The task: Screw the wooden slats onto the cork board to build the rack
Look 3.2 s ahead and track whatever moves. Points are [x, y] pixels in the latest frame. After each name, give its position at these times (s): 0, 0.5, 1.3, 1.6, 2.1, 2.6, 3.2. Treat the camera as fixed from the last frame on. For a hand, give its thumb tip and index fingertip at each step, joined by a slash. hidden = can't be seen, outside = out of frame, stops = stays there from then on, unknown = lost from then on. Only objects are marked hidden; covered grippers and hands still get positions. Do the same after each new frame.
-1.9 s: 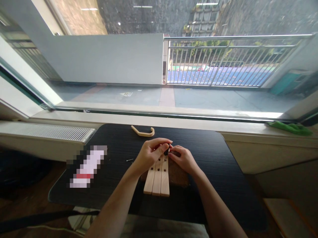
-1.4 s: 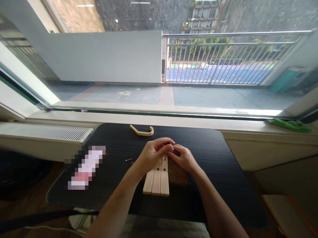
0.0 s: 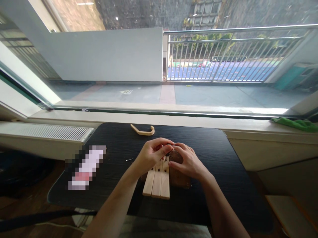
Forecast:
left hand: [175, 146]/[174, 146] [172, 142]/[174, 144] [178, 143]/[176, 151] [175, 143]/[169, 149] [174, 140]/[170, 149] [174, 144]/[163, 143] [175, 148]/[174, 145]
right hand: [168, 163]/[169, 147] [166, 164]/[167, 150] [166, 162]/[169, 155] [166, 163]/[168, 152] [166, 163]/[167, 153] [166, 163]/[167, 151] [177, 147]/[175, 147]

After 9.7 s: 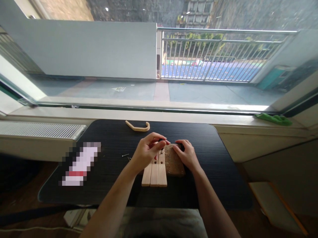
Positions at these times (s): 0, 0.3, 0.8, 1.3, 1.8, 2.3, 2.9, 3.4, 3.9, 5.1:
right hand: [174, 145]/[174, 144] [175, 144]/[175, 147] [180, 143]/[177, 144] [179, 144]/[176, 144] [177, 148]/[170, 147] [177, 148]/[171, 150] [177, 148]/[170, 146] [179, 146]/[176, 143] stops

